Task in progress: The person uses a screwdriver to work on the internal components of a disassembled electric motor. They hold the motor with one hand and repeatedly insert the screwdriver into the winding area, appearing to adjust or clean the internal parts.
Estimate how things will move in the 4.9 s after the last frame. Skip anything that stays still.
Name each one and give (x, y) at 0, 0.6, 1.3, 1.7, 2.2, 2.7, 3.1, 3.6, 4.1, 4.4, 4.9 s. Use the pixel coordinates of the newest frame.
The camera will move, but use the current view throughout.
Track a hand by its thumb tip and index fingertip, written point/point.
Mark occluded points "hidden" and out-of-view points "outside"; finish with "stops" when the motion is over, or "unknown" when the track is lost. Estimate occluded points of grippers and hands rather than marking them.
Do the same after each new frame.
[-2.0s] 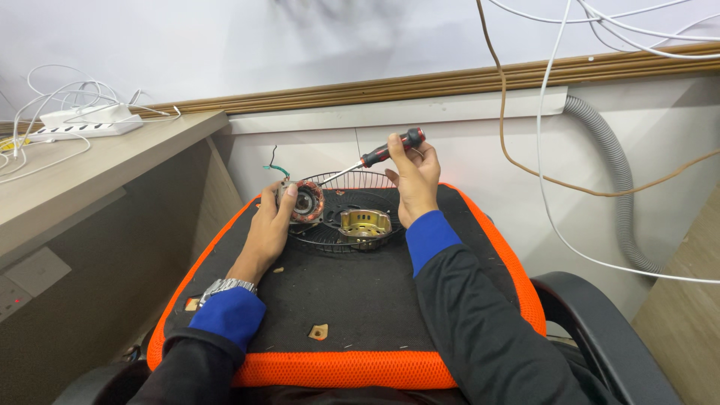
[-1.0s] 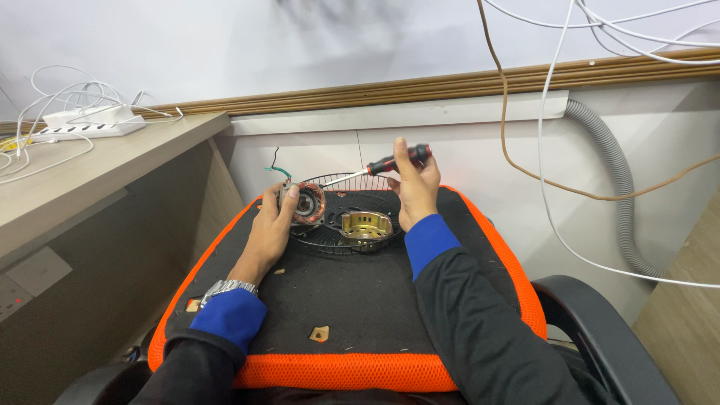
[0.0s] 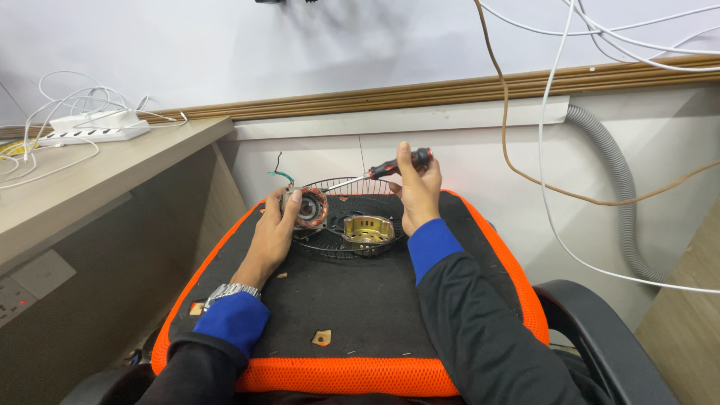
right hand: (403, 147)/(408, 158) (406, 143)/(402, 144) (402, 151)/(417, 139) (394, 145)/(414, 145) (407, 152)/(420, 146) (388, 150)/(413, 132) (391, 157)/(418, 139) (391, 155)/(417, 140) (397, 153)/(416, 141) (400, 148)/(417, 129) (401, 156)/(418, 148)

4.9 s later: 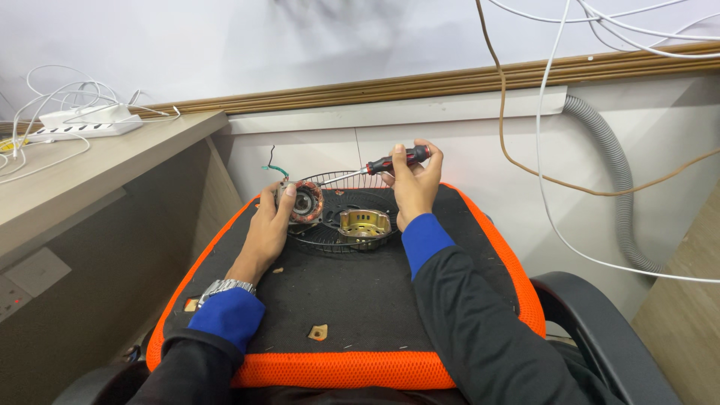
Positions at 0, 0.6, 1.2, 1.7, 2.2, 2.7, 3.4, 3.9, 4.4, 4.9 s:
left hand: (289, 187)/(281, 187) (289, 189)/(280, 186) (290, 189)/(280, 186) (320, 225)/(283, 184) stops
right hand: (399, 149)/(415, 142) (386, 151)/(415, 129) (393, 149)/(419, 136) (394, 147)/(418, 130) (390, 148)/(419, 129) (393, 149)/(419, 135) (398, 143)/(416, 124) (403, 138)/(398, 131) (413, 137)/(397, 131) (409, 136)/(393, 136)

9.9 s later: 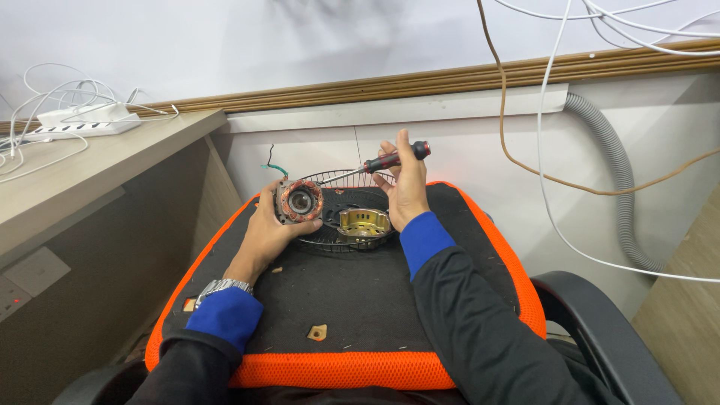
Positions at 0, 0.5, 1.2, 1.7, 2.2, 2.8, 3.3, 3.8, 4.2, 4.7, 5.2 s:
red and black screwdriver: (377, 164) (380, 166) (373, 155) (374, 157) (376, 157) (375, 156) (375, 156) (376, 157) (379, 166) (373, 159) (393, 186)

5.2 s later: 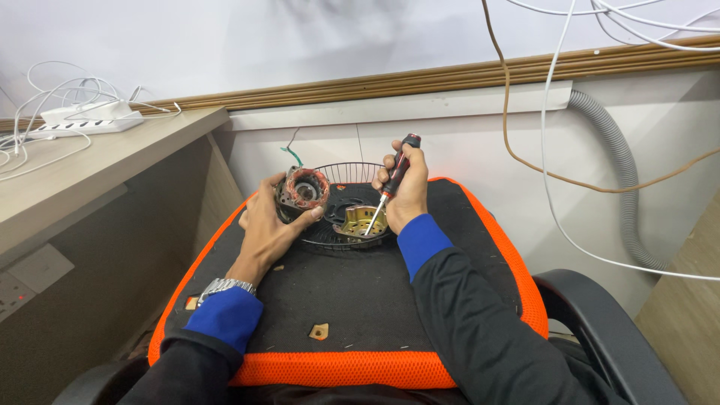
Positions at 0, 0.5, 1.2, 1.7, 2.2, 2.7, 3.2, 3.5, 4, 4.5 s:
red and black screwdriver: (393, 183) (385, 172) (382, 165) (385, 161) (384, 154) (364, 154) (360, 153) (364, 156) stops
motor stator with copper windings: (304, 194) (328, 197) (326, 195) (323, 195) (316, 191) stops
left hand: (321, 214)/(282, 178) (308, 205)/(304, 182) (345, 220)/(301, 214) (343, 205)/(302, 213) (311, 193)/(284, 181) stops
right hand: (409, 146)/(396, 146) (404, 140)/(396, 131) (407, 137)/(403, 139) (419, 143)/(413, 148) (414, 136)/(415, 139) (385, 139)/(392, 135) (380, 135)/(389, 130) (392, 144)/(409, 125) (398, 137)/(397, 139) (400, 134)/(398, 140)

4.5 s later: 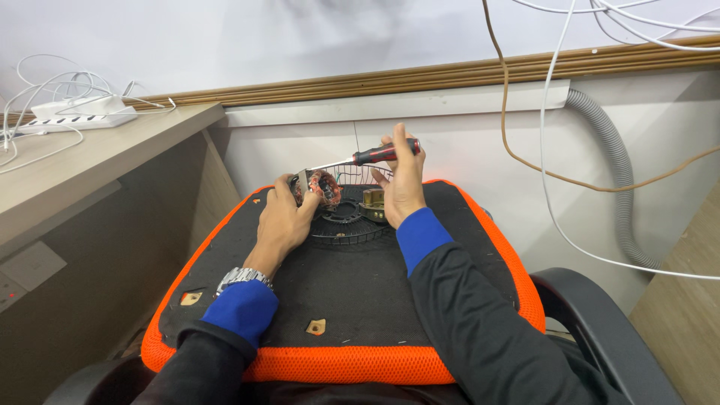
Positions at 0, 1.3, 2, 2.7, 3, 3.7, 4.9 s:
left hand: (315, 192)/(285, 177) (316, 195)/(286, 178) (314, 193)/(283, 178) (314, 195)/(284, 178) (312, 194)/(283, 179) (320, 201)/(301, 171) (327, 219)/(297, 184)
right hand: (402, 132)/(399, 139) (387, 136)/(403, 148) (390, 142)/(411, 120) (385, 156)/(408, 144) (381, 142)/(400, 128) (395, 143)/(412, 123) (399, 134)/(398, 127)

